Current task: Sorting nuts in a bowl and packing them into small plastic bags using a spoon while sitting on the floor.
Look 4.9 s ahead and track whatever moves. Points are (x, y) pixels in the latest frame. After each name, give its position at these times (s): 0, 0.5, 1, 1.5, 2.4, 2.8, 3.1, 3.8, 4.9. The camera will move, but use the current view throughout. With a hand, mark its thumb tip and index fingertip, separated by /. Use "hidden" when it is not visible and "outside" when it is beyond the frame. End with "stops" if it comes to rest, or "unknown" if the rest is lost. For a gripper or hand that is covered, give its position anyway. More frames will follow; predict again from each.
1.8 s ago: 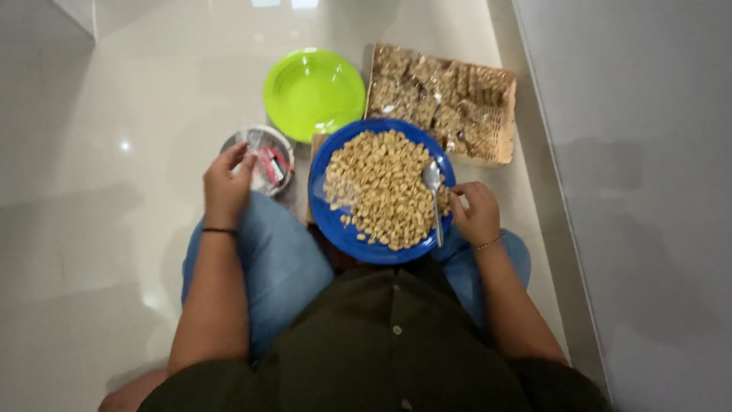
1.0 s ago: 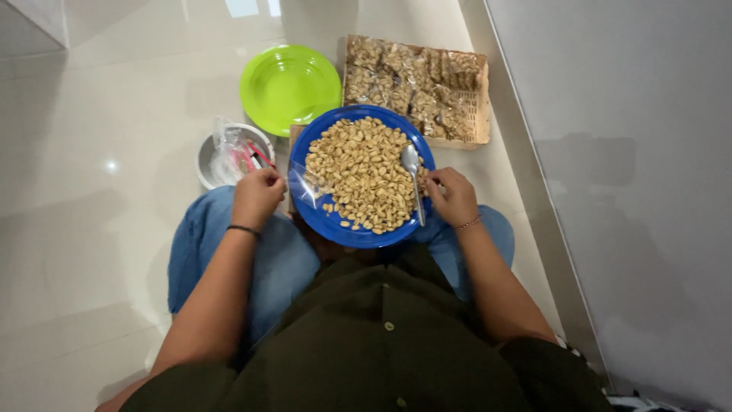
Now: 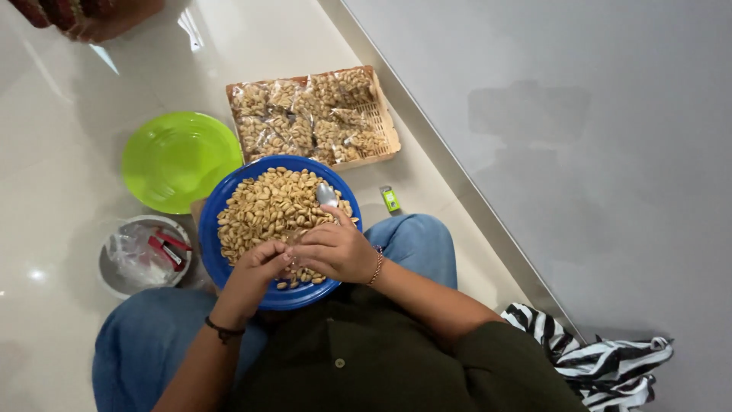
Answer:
small clear plastic bag: (294, 259) (296, 261) (300, 259) (307, 259) (305, 267) (295, 244) (291, 240) (278, 243) (271, 239)
left hand: (292, 252)/(293, 258) (296, 253)/(298, 252) (294, 252)/(296, 250) (305, 255)/(302, 251) (295, 253)/(295, 255) (306, 251)/(283, 204) (304, 243)/(285, 213) (292, 237)/(276, 235) (284, 231)/(271, 230)
right hand: (298, 260)/(289, 251) (295, 263)/(290, 248) (309, 241)/(298, 230) (309, 248)/(313, 239) (302, 261)/(300, 255) (311, 241)/(298, 237) (293, 259)/(283, 244) (348, 257)/(363, 231) (366, 179)/(354, 186)

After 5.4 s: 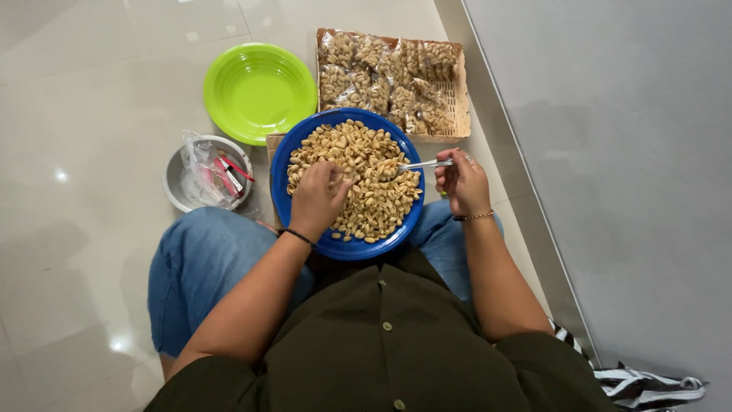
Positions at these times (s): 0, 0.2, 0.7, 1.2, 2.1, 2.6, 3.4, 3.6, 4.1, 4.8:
metal spoon: (416, 166) (413, 165) (397, 167) (370, 173) (435, 154) (413, 163) (376, 167) (354, 171) (419, 154) (420, 160)
right hand: (456, 150)/(441, 156) (455, 147)/(439, 153) (440, 146)/(423, 153) (385, 156)/(375, 163) (464, 138)/(449, 147) (451, 144)/(437, 152) (394, 145)/(385, 155) (364, 162)/(359, 167) (450, 130)/(435, 142) (455, 138)/(440, 146)

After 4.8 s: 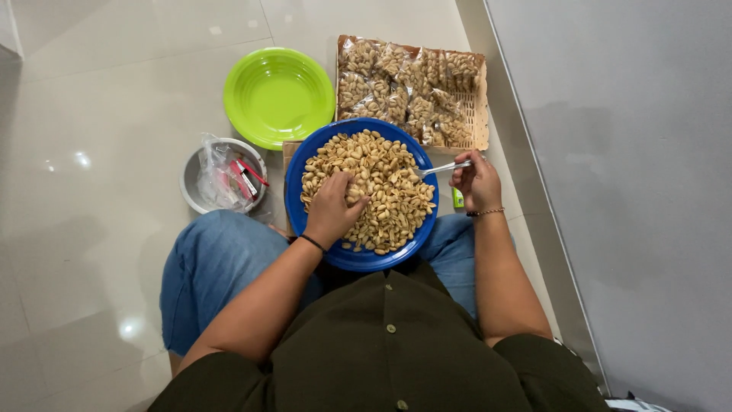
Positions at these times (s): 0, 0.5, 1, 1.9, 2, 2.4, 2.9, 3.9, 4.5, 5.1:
metal spoon: (436, 171) (412, 171) (430, 176) (417, 182) (418, 183) (427, 191) stops
small clear plastic bag: (356, 191) (358, 192) (356, 192) (363, 198) (364, 198) (377, 202) (379, 209) (382, 219) stops
left hand: (367, 197)/(353, 186) (369, 200)/(355, 185) (368, 195)/(358, 182) (367, 196)/(365, 185) (366, 197)/(367, 186) (381, 204)/(378, 197) (377, 205)/(379, 204) (388, 214)/(385, 206) (379, 209)/(383, 210) (380, 208)/(380, 212)
right hand: (473, 150)/(457, 157) (452, 148)/(434, 157) (465, 163)/(452, 168) (436, 187)/(440, 189) (436, 189)/(438, 189) (389, 208)/(388, 195) (383, 206)/(386, 200) (386, 212)/(388, 204) stops

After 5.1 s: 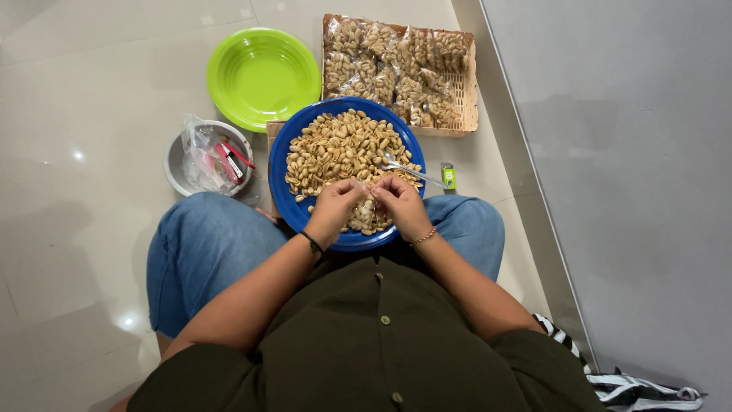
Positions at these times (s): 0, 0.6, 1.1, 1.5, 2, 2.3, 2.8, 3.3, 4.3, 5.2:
small clear plastic bag: (366, 205) (367, 199) (371, 184) (377, 175) (368, 171) (362, 159) (252, 58) (246, 59) stops
left hand: (367, 190)/(367, 194) (370, 185)/(369, 189) (378, 169)/(376, 165) (379, 173)/(371, 157) (380, 179)/(371, 148) (376, 167)/(369, 142) (263, 62)/(249, 57) (242, 52)/(235, 49) (221, 38)/(208, 20) (272, 198)/(269, 201)
right hand: (374, 192)/(374, 191) (373, 187)/(375, 192) (370, 184)/(375, 180) (368, 190)/(380, 183) (375, 190)/(383, 166) (376, 186)/(390, 156) (383, 183)/(379, 171) (381, 180)/(377, 176) (382, 182)/(379, 175) (380, 192)/(373, 189)

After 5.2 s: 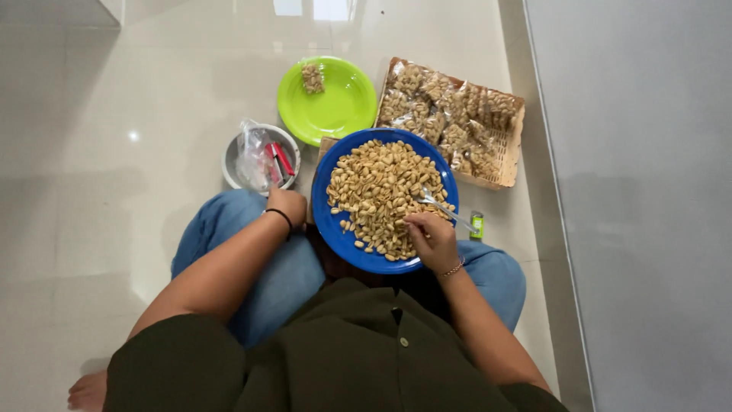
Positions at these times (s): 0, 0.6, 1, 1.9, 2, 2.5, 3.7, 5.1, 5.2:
small clear plastic bag: hidden hidden hidden (367, 179) (386, 188) (397, 198) (390, 225) (389, 213) (390, 215)
left hand: (302, 208)/(298, 211) (301, 210)/(301, 205) (300, 203)/(300, 207) (358, 181)/(354, 172) (374, 186)/(373, 179) (391, 181)/(395, 187) (389, 212)/(395, 212) (389, 198)/(381, 207) (388, 198)/(381, 207)
right hand: (407, 222)/(402, 218) (403, 224)/(397, 218) (401, 223)/(395, 218) (408, 201)/(405, 193) (408, 191)/(413, 174) (414, 189)/(417, 171) (395, 214)/(394, 199) (395, 208)/(388, 202) (396, 214)/(387, 204)

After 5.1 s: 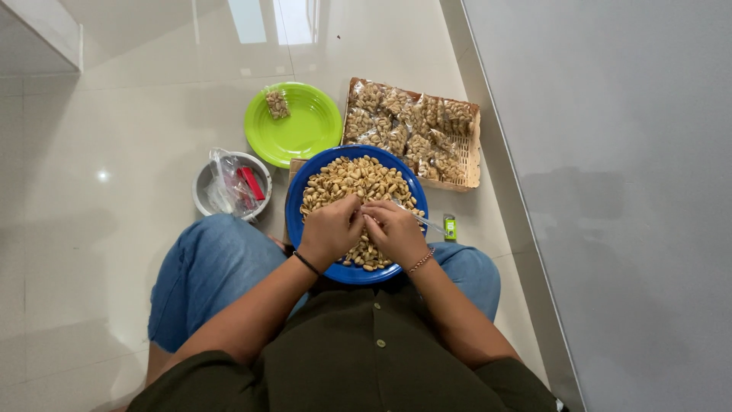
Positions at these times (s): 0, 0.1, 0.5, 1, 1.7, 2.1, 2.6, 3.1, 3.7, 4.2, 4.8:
metal spoon: (416, 217) (416, 217) (416, 217) (416, 217) (416, 217) (416, 217) (415, 211) (406, 202) (421, 196) (373, 203) (420, 185)
small clear plastic bag: (363, 224) (364, 225) (361, 226) (365, 212) (364, 216) (361, 209) (346, 202) (345, 202) (349, 201) (357, 209) (349, 209)
left hand: (360, 209)/(353, 219) (359, 210)/(353, 218) (373, 228)/(369, 206) (366, 209)/(365, 199) (365, 218)/(363, 211) (370, 214)/(360, 209) (354, 201)/(346, 200) (352, 202)/(344, 201) (351, 207)/(344, 204) (364, 215)/(357, 206) (359, 215)/(351, 204)
right hand: (368, 219)/(360, 214) (370, 224)/(360, 216) (373, 222)/(365, 215) (373, 208)/(365, 202) (368, 215)/(363, 209) (392, 207)/(390, 195) (430, 223)/(434, 212) (438, 189)/(425, 193) (477, 182)/(460, 187) (379, 204)/(377, 190) (451, 177)/(436, 182)

